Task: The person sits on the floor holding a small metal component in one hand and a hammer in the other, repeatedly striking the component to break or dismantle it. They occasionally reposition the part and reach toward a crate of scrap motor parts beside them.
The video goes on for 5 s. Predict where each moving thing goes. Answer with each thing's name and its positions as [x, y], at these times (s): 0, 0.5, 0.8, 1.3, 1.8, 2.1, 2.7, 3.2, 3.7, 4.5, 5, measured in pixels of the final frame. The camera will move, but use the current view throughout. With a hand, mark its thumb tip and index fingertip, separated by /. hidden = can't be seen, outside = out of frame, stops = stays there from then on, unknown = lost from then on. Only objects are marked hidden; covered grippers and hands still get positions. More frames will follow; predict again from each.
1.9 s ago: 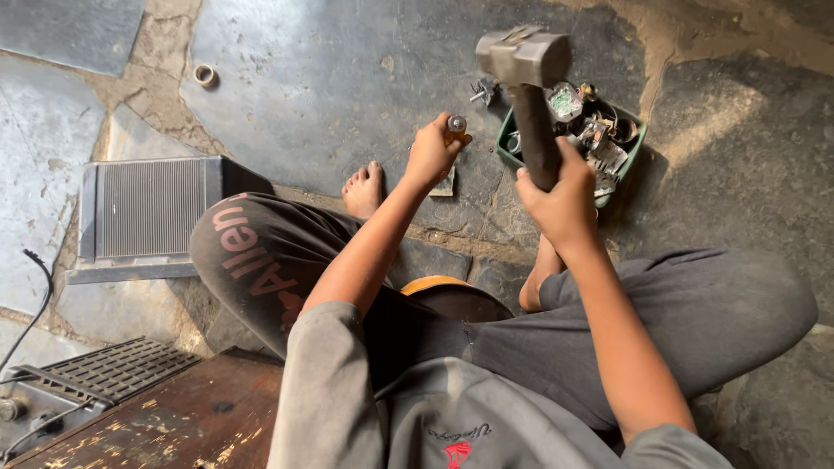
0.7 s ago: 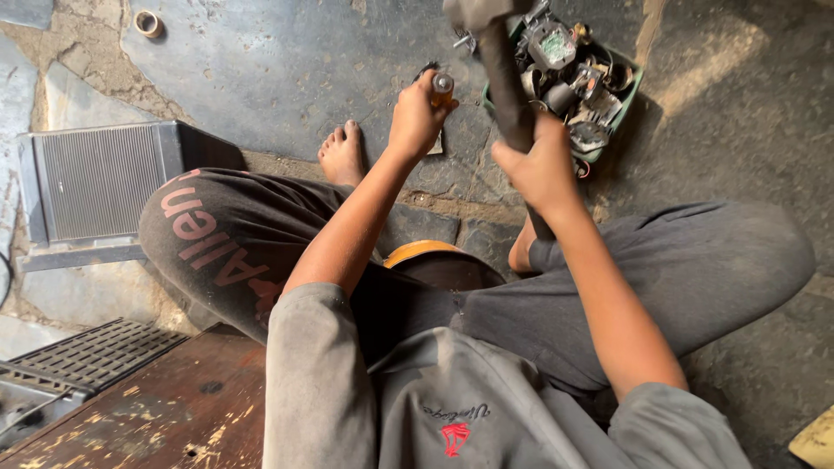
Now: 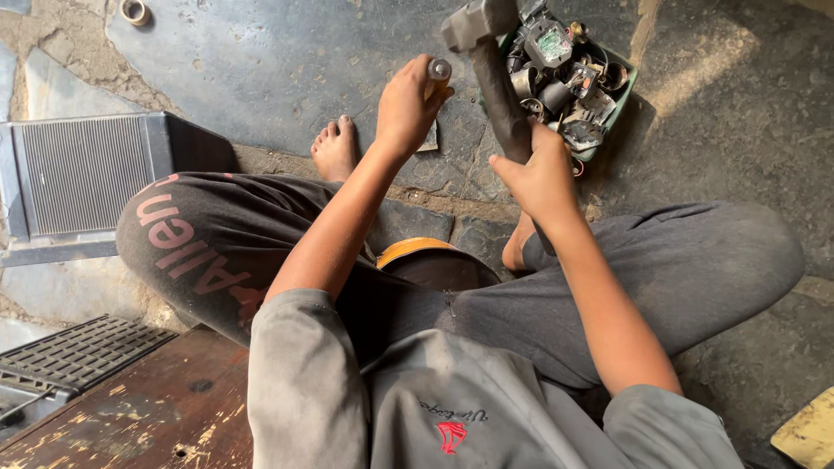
hammer with wooden handle: [494, 78] [512, 87] [489, 88] [487, 90] [495, 162] [474, 191] [476, 183] [457, 204] stops
amber-handled screwdriver: [438, 77] [427, 51] [428, 55] [431, 60] [424, 72] [468, 51] [424, 58] [452, 76] [442, 73] [454, 76] [452, 72]
left hand: [450, 89]/[434, 67] [442, 59]/[424, 34] [449, 63]/[434, 31] [451, 71]/[437, 40] [434, 84]/[422, 61] [470, 67]/[459, 46] [436, 70]/[417, 50] [457, 73]/[445, 52] [448, 78]/[432, 51] [458, 83]/[443, 58] [455, 80]/[440, 58]
right hand: [494, 156]/[511, 130] [501, 158]/[517, 134] [504, 152]/[515, 133] [488, 165]/[507, 135] [477, 170]/[477, 172] [483, 212]/[483, 188] [501, 183]/[505, 164] [464, 219]/[469, 204] [456, 229]/[458, 218] [448, 234]/[455, 221] [453, 237]/[453, 220]

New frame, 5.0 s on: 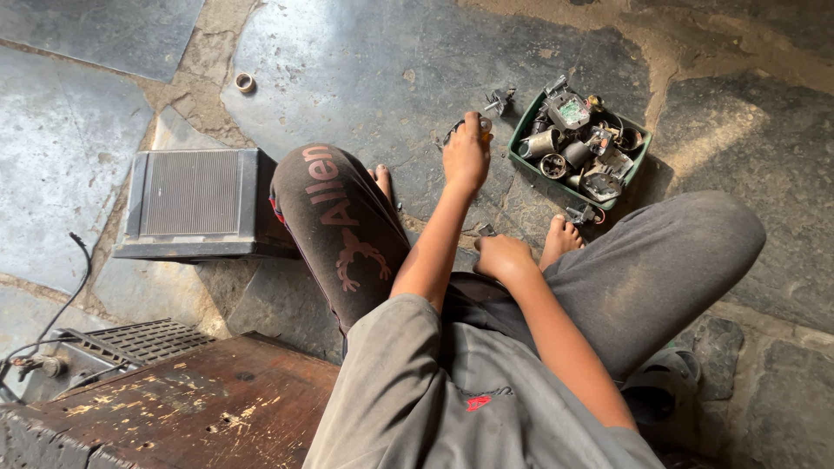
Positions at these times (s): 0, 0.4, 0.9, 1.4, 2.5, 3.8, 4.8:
hammer with wooden handle: [483, 237] [487, 234] [491, 228] [492, 223] [492, 243] [528, 166] [525, 126]
right hand: [480, 268]/[481, 255] [494, 256]/[483, 225] [486, 210]/[484, 209] [490, 199]/[490, 214] [473, 227]/[477, 234] [501, 192]/[512, 195] [501, 184]/[522, 178]

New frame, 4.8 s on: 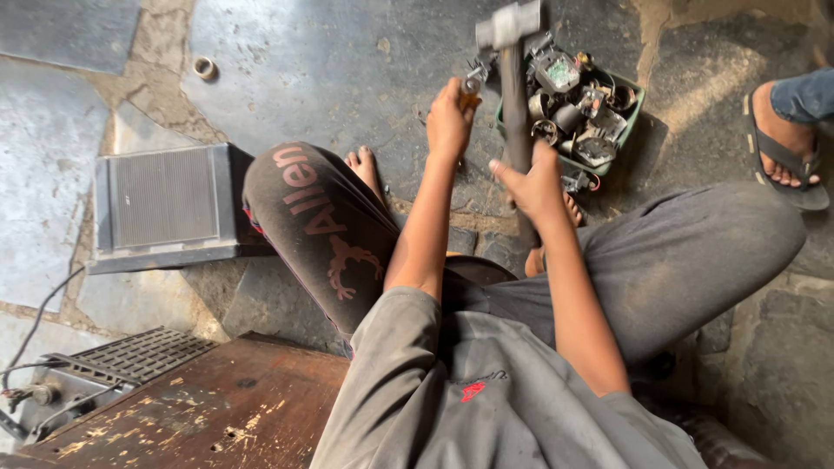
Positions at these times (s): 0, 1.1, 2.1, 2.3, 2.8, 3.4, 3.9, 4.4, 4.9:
hammer with wooden handle: [513, 94] [548, 117] [520, 134] [524, 131] [494, 152] [507, 155] [489, 158] [535, 103] [545, 124]
amber-handled screwdriver: [469, 94] [444, 96] [449, 99] [455, 94] [456, 96] [466, 100] [456, 94] [456, 97] [436, 94]
left hand: [478, 99]/[462, 83] [458, 99]/[439, 92] [452, 103]/[429, 70] [458, 101]/[442, 73] [455, 103]/[449, 84] [472, 104]/[460, 77] [460, 106]/[447, 86] [464, 110]/[449, 92] [446, 102]/[428, 84]
right hand: [492, 159]/[514, 151] [522, 162]/[538, 158] [488, 163]/[497, 171] [493, 162]/[500, 169] [473, 180]/[481, 185] [491, 194]/[513, 197] [470, 198]/[485, 199] [501, 139]/[517, 132] [513, 165]/[532, 161]

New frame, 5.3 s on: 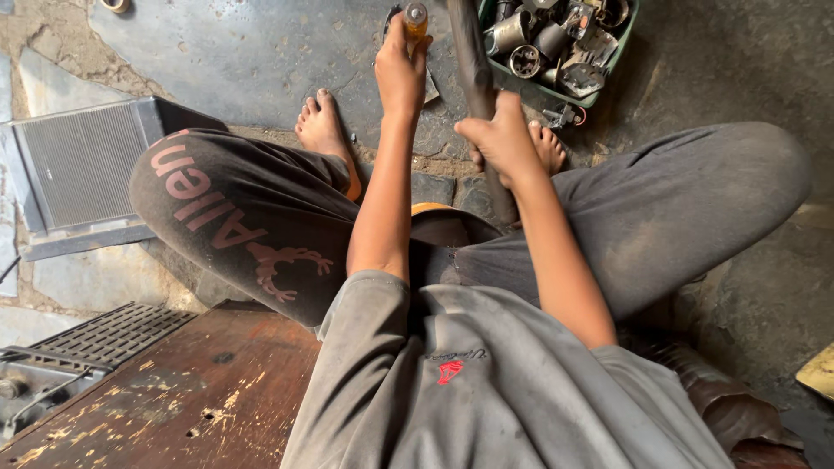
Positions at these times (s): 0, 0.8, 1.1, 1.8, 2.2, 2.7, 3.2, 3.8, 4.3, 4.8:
hammer with wooden handle: [474, 72] [488, 55] [456, 63] [466, 57] [513, 57] [460, 163] [431, 161] [425, 166] [423, 170] [420, 178]
amber-handled screwdriver: [414, 23] [415, 25] [405, 24] [391, 13] [341, 44] [372, 63] [353, 71] [380, 74] [359, 64] [354, 52]
left hand: [425, 36]/[405, 11] [422, 31]/[407, 7] [413, 34]/[394, 9] [386, 24]/[373, 1] [354, 37]/[330, 35] [380, 42]/[353, 41] [365, 41]/[334, 54] [393, 51]/[362, 53] [381, 55]/[355, 66] [375, 35]/[351, 42]
right hand: [459, 122]/[473, 111] [462, 111]/[484, 108] [444, 123]/[457, 111] [458, 113]/[478, 101] [482, 116]/[496, 122] [444, 177]/[447, 181] [411, 165]/[413, 167] [400, 168]/[399, 180] [397, 179]/[399, 187] [395, 185]/[398, 192]

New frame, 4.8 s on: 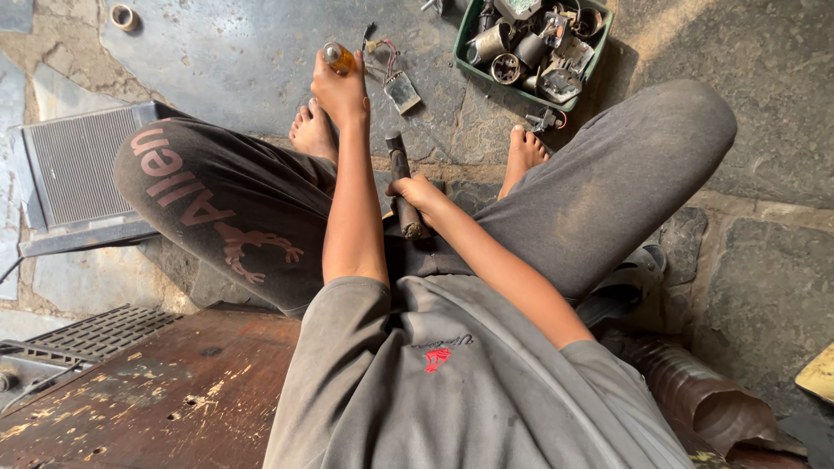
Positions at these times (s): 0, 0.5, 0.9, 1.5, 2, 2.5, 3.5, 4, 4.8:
amber-handled screwdriver: [339, 60] [359, 61] [366, 57] [375, 53] [379, 52] [380, 48] [374, 40] [351, 55] [350, 57]
left hand: [358, 44]/[336, 51] [376, 54]/[356, 53] [376, 65]/[362, 41] [386, 59]/[372, 41] [386, 53]/[372, 33] [387, 51]/[372, 32] [386, 39]/[367, 27] [361, 44]/[341, 37] [362, 48]/[341, 43]
right hand: [377, 183]/[381, 190] [382, 188]/[386, 195] [384, 193]/[388, 198] [381, 196]/[383, 199] [382, 195]/[380, 203] [386, 192]/[389, 194] [395, 183]/[393, 191] [393, 187]/[389, 193] [389, 191]/[385, 196]

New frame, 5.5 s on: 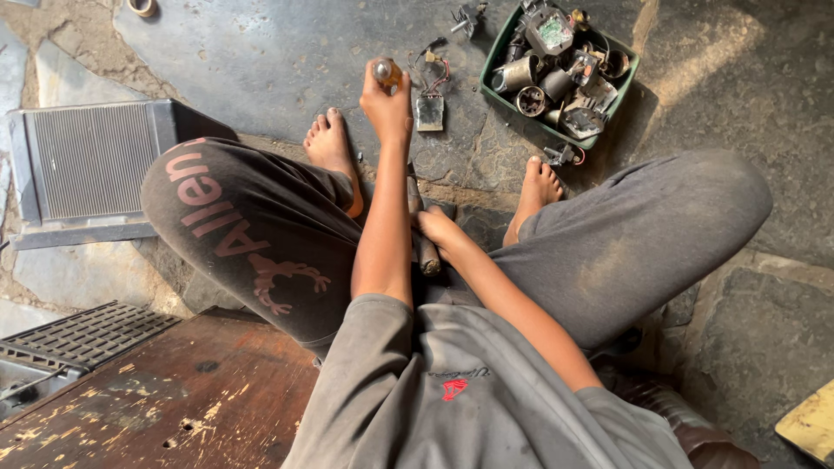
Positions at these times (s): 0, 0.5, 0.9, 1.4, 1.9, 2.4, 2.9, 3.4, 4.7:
hammer with wooden handle: [417, 211] [418, 212] [420, 214] [420, 211] [420, 211] [421, 198] [428, 192] [429, 191] [487, 56]
amber-handled screwdriver: [387, 74] [404, 68] [414, 59] [415, 58] [419, 57] [418, 49] [424, 55] [427, 54] [431, 54]
left hand: [407, 68]/[389, 55] [417, 68]/[403, 50] [428, 60]/[413, 35] [429, 61]/[414, 37] [433, 58]/[416, 31] [432, 54]/[416, 30] [438, 56]/[419, 30] [442, 60]/[424, 35] [444, 58]/[427, 39]
right hand: [402, 214]/[398, 215] [401, 214]/[395, 218] [405, 211]/[397, 215] [403, 208]/[400, 213] [405, 213]/[403, 222] [407, 198]/[401, 210] [416, 193]/[406, 204] [417, 195]/[413, 202] [472, 115]/[477, 116]

